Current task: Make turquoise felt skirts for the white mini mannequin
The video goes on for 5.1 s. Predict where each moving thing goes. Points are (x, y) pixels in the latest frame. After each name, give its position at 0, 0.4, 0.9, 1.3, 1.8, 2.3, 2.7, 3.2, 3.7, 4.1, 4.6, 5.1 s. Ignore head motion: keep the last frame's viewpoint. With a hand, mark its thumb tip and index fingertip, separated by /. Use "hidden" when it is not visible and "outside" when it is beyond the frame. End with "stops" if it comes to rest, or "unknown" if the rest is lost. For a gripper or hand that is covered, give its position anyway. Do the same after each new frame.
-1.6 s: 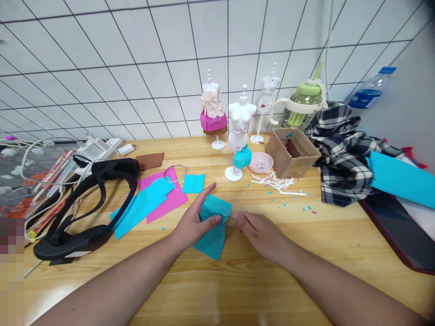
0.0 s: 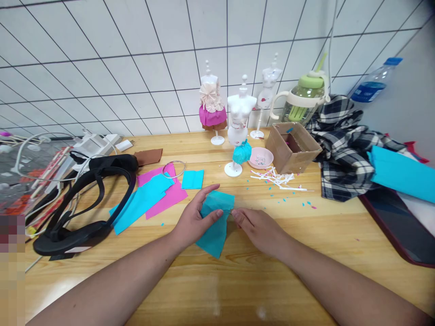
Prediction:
turquoise felt sheet: (215, 228) (214, 228) (216, 229) (216, 229) (215, 230) (216, 232) (216, 233) (217, 233) (218, 235) (218, 236) stops
left hand: (223, 209)/(218, 186) (221, 211)/(217, 185) (223, 211)/(220, 189) (223, 212)/(220, 189) (223, 213)/(220, 188) (225, 216)/(223, 189) (225, 217)/(224, 193) (226, 219)/(226, 194) (227, 222)/(227, 195) (227, 223)/(227, 194) stops

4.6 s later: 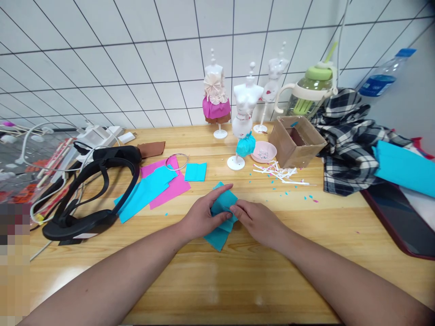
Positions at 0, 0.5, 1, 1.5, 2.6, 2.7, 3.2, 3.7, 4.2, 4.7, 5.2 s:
turquoise felt sheet: (221, 227) (221, 228) (221, 231) (222, 233) (221, 234) (221, 234) (222, 238) (223, 238) (225, 241) (227, 236) (221, 216)
black thread snips: hidden hidden (226, 211) (224, 213) (228, 211) (227, 211) (226, 213) (225, 213) (225, 214) (247, 204) (256, 197)
left hand: (229, 215)/(230, 186) (231, 216)/(231, 186) (230, 217)/(231, 187) (231, 221)/(233, 189) (218, 217)/(230, 185) (217, 219)/(230, 186) (220, 220)/(231, 186) (221, 220)/(232, 187) (221, 221)/(232, 187) (224, 220)/(230, 208) (209, 198)/(210, 185)
right hand: (230, 207)/(236, 220) (230, 208)/(235, 220) (229, 208)/(234, 219) (228, 211)/(235, 221) (230, 208)/(236, 223) (229, 209)/(235, 223) (226, 210)/(232, 222) (226, 211)/(232, 222) (227, 212)/(233, 223) (233, 219)/(236, 200) (242, 203)/(244, 205)

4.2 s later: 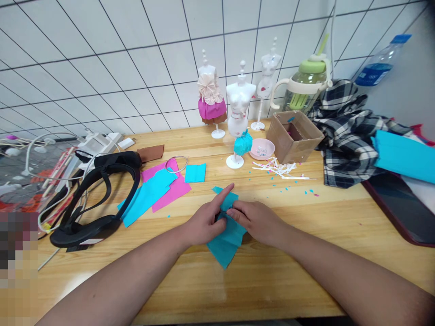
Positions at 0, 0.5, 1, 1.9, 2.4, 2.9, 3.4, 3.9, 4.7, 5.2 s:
turquoise felt sheet: (227, 239) (229, 234) (221, 215) (230, 213) (237, 211) (234, 199) (230, 204) stops
black thread snips: (226, 213) (247, 201) (257, 193) (253, 194) (251, 192) (253, 187) (264, 184) stops
small turquoise felt offcut: hidden hidden (210, 195) (182, 180) stops
left hand: (222, 220)/(232, 186) (225, 219)/(230, 207) (209, 198)/(210, 185) (230, 212)/(228, 209) (221, 214)/(230, 203) (230, 225)/(226, 206) (224, 219)/(231, 204) (226, 213)/(228, 214) (223, 206)/(230, 197) (228, 213)/(229, 214)
right hand: (227, 211)/(235, 221) (234, 217)/(236, 198) (242, 201)/(244, 202) (240, 198)/(245, 200) (244, 197)/(243, 194) (256, 191)/(250, 182) (241, 215)/(237, 210) (239, 212)/(237, 211) (238, 205)/(233, 197) (240, 206)/(233, 196)

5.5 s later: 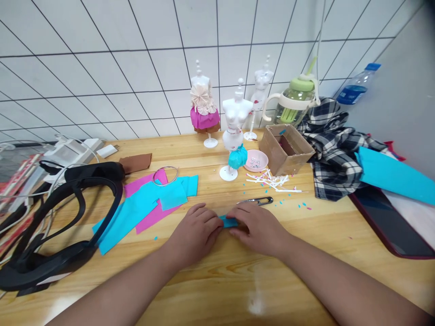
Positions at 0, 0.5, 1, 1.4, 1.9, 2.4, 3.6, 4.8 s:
turquoise felt sheet: (228, 222) (225, 222) (228, 220) (231, 225) (230, 228) (234, 240) (203, 206) (205, 208)
black thread snips: (259, 201) (259, 201) (259, 201) (259, 201) (259, 201) (259, 201) (254, 208) (222, 250)
left hand: (220, 227)/(223, 230) (216, 224)/(221, 224) (223, 223)/(222, 229) (228, 233)/(228, 232) (227, 234)/(227, 235) (233, 247)/(232, 240) (209, 206)/(204, 213) (214, 210)/(212, 215)
right hand: (233, 229)/(228, 220) (231, 229)/(226, 219) (236, 218)/(232, 216) (236, 217)/(233, 217) (235, 220)/(233, 221) (233, 230)/(231, 232) (258, 208)/(256, 207) (217, 235)/(215, 237)

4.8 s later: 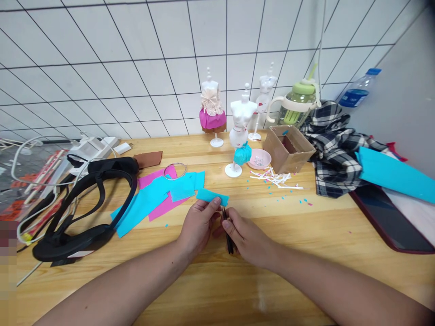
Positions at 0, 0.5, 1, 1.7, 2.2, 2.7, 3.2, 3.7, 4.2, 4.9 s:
turquoise felt sheet: (212, 197) (213, 196) (213, 197) (217, 199) (220, 202) (221, 203) (216, 197) stops
black thread snips: (228, 232) (229, 231) (229, 231) (234, 216) (235, 216) (236, 218) (233, 218) (237, 230) (236, 229) (235, 215)
left hand: (220, 199)/(218, 204) (220, 199)/(217, 206) (221, 200)/(219, 203) (225, 202)/(224, 203) (228, 206)/(228, 206) (229, 208)/(229, 208) (224, 200)/(224, 202) (225, 201)/(224, 205) stops
right hand: (223, 221)/(220, 224) (224, 221)/(222, 226) (224, 221)/(222, 228) (235, 215)/(236, 227) (233, 216)/(238, 229) (233, 218)/(244, 230) (230, 219)/(235, 230) (227, 219)/(229, 225) (227, 220)/(229, 226) (235, 214)/(237, 225)

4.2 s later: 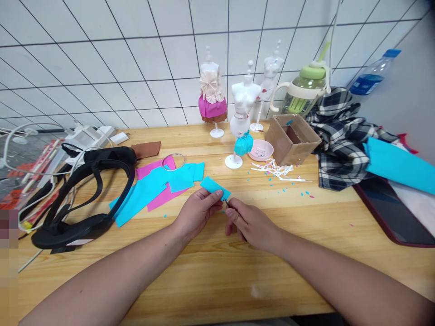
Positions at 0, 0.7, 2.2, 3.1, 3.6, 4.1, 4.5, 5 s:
black thread snips: (235, 220) (233, 206) (235, 208) (235, 218) stops
right hand: (226, 211)/(228, 218) (234, 205)/(236, 217) (233, 208)/(244, 219) (226, 210)/(227, 216) stops

